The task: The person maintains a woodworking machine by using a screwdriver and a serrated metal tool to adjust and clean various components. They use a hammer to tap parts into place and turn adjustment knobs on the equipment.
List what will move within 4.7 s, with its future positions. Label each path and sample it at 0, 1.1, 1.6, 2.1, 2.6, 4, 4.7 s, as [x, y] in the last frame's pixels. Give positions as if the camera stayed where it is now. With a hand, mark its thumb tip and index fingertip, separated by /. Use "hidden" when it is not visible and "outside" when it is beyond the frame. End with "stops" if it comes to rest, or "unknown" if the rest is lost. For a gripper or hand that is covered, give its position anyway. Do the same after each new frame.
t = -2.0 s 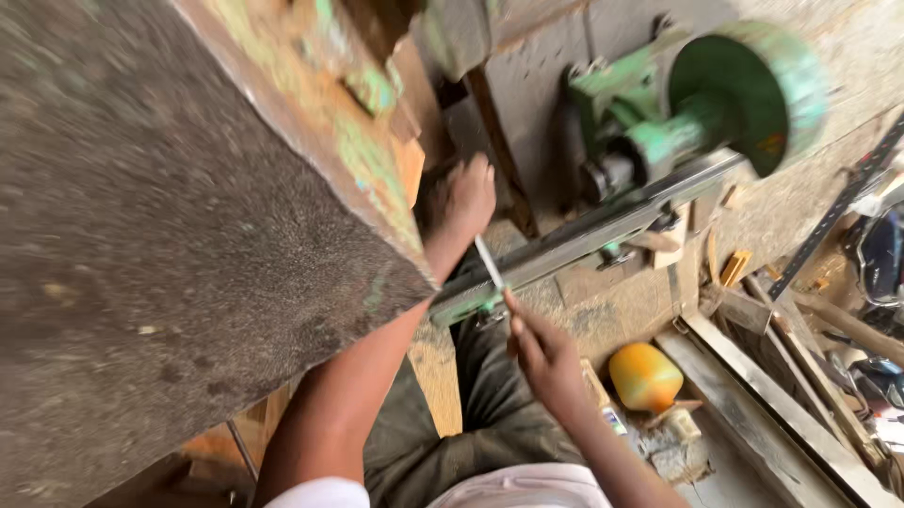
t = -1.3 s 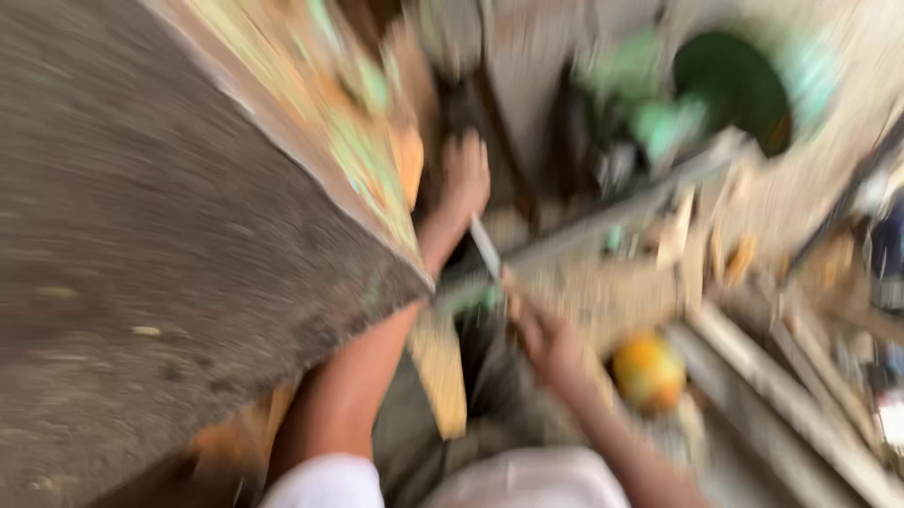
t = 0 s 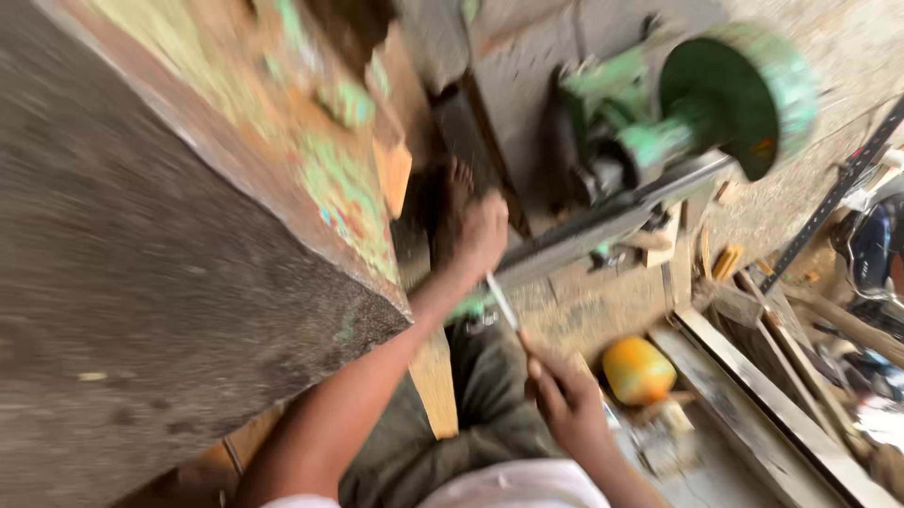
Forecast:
metal hand file with wooden handle: [507, 312] [510, 306] [502, 270] [494, 269] [516, 300] [502, 295] [509, 268]
left hand: [497, 186]/[490, 188] [500, 177]/[494, 177] [494, 186]/[490, 186] [496, 147]/[488, 148] [513, 181]/[505, 185] [506, 165]/[499, 164] [503, 172]/[494, 177]
right hand: [524, 337]/[517, 315] [526, 346]/[520, 319] [527, 339]/[523, 323] [516, 319]/[511, 288] [535, 340]/[527, 310] [537, 344]/[532, 315] [528, 330]/[523, 295]

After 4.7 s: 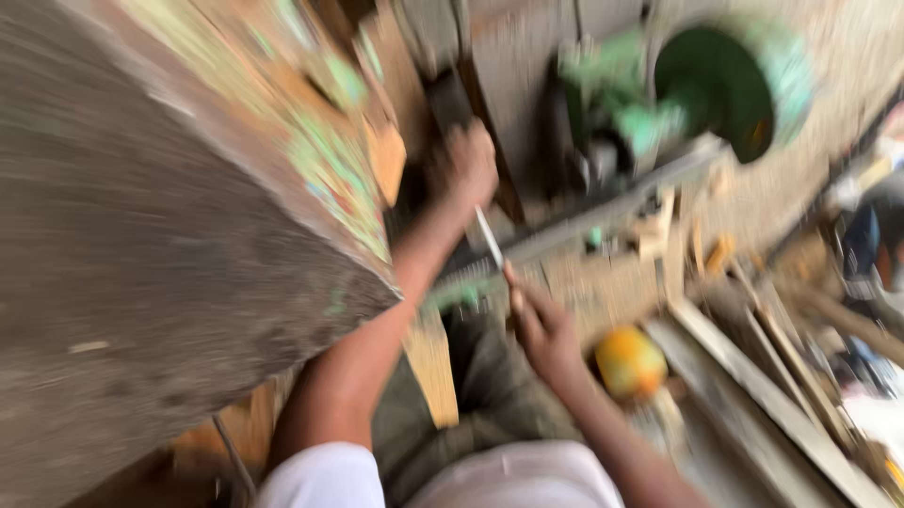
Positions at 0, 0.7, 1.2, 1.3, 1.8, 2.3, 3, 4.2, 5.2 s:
metal hand file with wooden handle: [496, 251] [504, 266] [494, 254] [511, 288] [513, 254] [517, 280] [510, 268] [505, 255] [525, 290]
left hand: [489, 155]/[481, 159] [496, 162]/[489, 165] [486, 156]/[480, 155] [497, 168]/[488, 165] [506, 148]/[496, 154] [520, 184]/[509, 192] [502, 165]/[496, 167] [499, 162]/[494, 166] [519, 179]/[513, 181]
right hand: [515, 312]/[510, 278] [526, 320]/[518, 294] [526, 312]/[519, 286] [530, 326]/[522, 298] [538, 323]/[531, 291] [550, 348]/[541, 316] [534, 322]/[527, 294] [531, 316]/[525, 291] [543, 328]/[535, 294]

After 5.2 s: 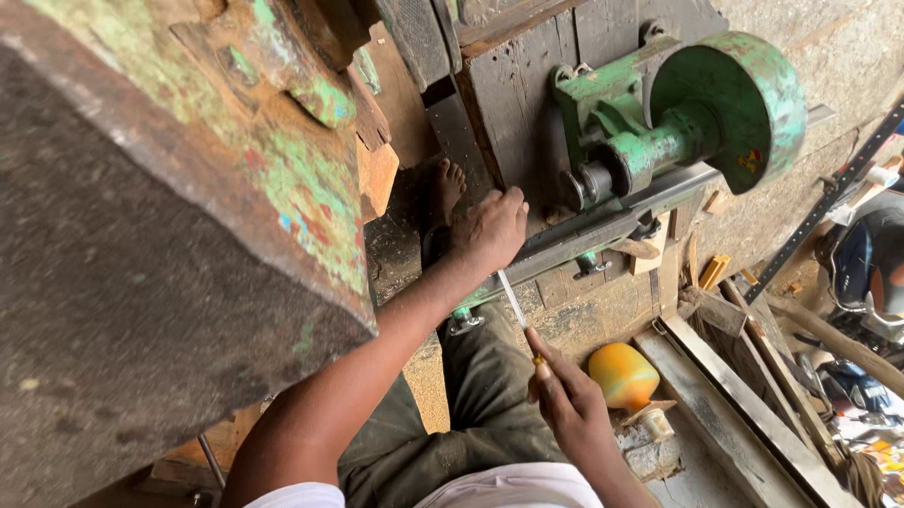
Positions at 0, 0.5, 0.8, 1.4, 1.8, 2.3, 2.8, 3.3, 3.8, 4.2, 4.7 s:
metal hand file with wooden handle: [517, 310] [506, 281] [513, 305] [501, 259] [500, 260] [522, 298] [522, 298] [505, 248] [505, 268] [506, 259] [529, 304]
left hand: [515, 198]/[509, 199] [503, 172]/[500, 174] [516, 177]/[507, 172] [505, 169]/[498, 159] [504, 161]/[495, 159] [519, 198]/[515, 198] [517, 171]/[510, 174] [505, 164]/[498, 166] [512, 167]/[506, 165] [511, 143]/[502, 139] [526, 192]/[517, 186]
right hand: [534, 351]/[528, 316] [525, 335]/[520, 306] [527, 342]/[520, 311] [524, 327]/[519, 292] [526, 323]/[521, 289] [543, 348]/[536, 316] [538, 345]/[529, 312] [532, 324]/[528, 292] [532, 323]/[525, 293] [533, 314]/[529, 282] [546, 344]/[538, 311]

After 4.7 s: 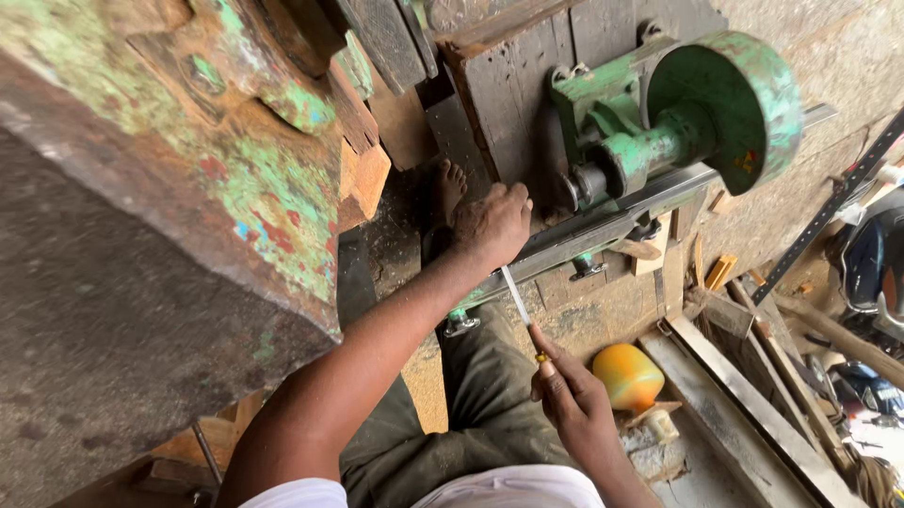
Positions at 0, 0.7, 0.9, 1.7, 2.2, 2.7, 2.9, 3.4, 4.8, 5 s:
metal hand file with wooden handle: [521, 308] [506, 271] [517, 290] [517, 285] [521, 292] [521, 297] [510, 263] [508, 272] [527, 289] [516, 264]
left hand: [519, 194]/[510, 188] [511, 174]/[504, 173] [514, 185]/[507, 183] [511, 180]/[504, 182] [522, 195]/[516, 195] [519, 169]/[513, 162] [513, 172]/[506, 175] [512, 175]/[507, 174] [524, 173]/[516, 172] [524, 162]/[516, 152]
right hand: [537, 349]/[529, 315] [529, 335]/[522, 302] [534, 343]/[528, 313] [534, 339]/[528, 306] [547, 354]/[540, 322] [540, 334]/[533, 306] [539, 336]/[535, 306] [537, 332]/[532, 302] [541, 330]/[535, 302] [539, 328]/[536, 294]

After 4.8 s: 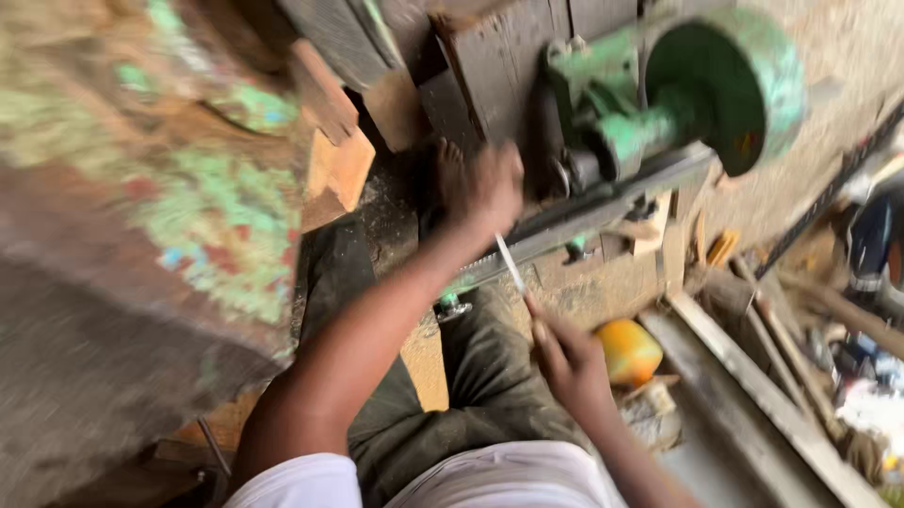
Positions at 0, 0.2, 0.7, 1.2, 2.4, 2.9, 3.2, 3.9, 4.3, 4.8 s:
metal hand file with wooden handle: [516, 277] [504, 252] [519, 294] [520, 251] [523, 277] [511, 245] [525, 250] [528, 287] [526, 287] [524, 271]
left hand: [512, 157]/[505, 156] [512, 146]/[504, 136] [515, 159]/[509, 154] [520, 134]/[507, 136] [519, 157]/[511, 152] [516, 140]/[506, 135] [525, 133]/[511, 136] [524, 174]/[524, 163] [520, 161]/[517, 149] [521, 150]/[513, 148]
right hand: [528, 319]/[523, 291] [526, 317]/[523, 283] [531, 328]/[526, 297] [542, 315]/[539, 283] [535, 320]/[532, 288] [531, 312]/[528, 278] [543, 316]/[541, 283] [540, 327]/[537, 298] [538, 319]/[536, 286] [537, 318]/[532, 288]

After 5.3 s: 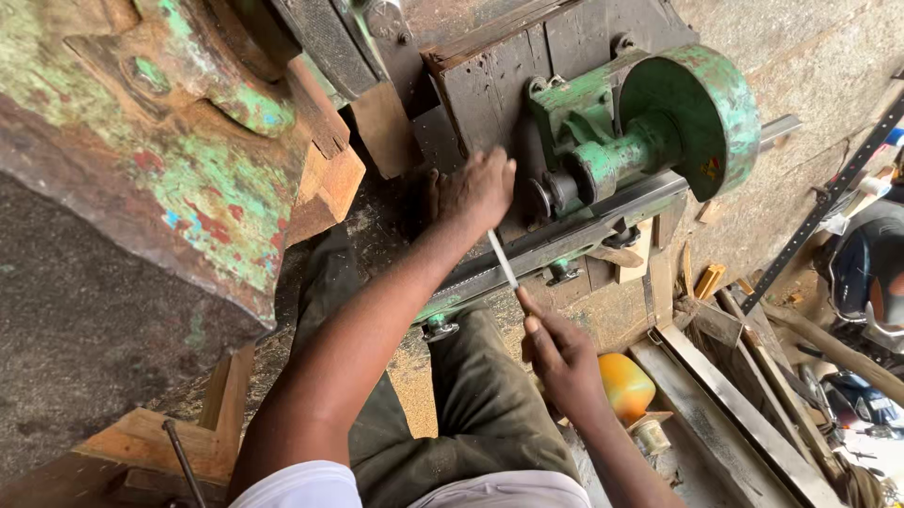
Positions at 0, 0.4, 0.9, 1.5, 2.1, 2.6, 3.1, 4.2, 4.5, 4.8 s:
metal hand file with wooden handle: [508, 272] [501, 260] [503, 267] [517, 287] [476, 296] [459, 297] [451, 289] [450, 287] [462, 304] [467, 323]
left hand: [517, 168]/[503, 173] [505, 166]/[495, 167] [509, 164]/[498, 155] [513, 172]/[505, 163] [476, 181]/[466, 187] [461, 190]/[450, 191] [454, 194]/[445, 191] [450, 187]/[442, 177] [463, 199]/[453, 189] [463, 191]/[457, 188]
right hand: [533, 336]/[529, 304] [522, 325]/[518, 298] [522, 324]/[521, 289] [527, 328]/[522, 296] [497, 350]/[492, 316] [472, 346]/[468, 314] [467, 351]/[463, 318] [466, 347]/[462, 320] [472, 351]/[468, 327] [470, 357]/[465, 328]

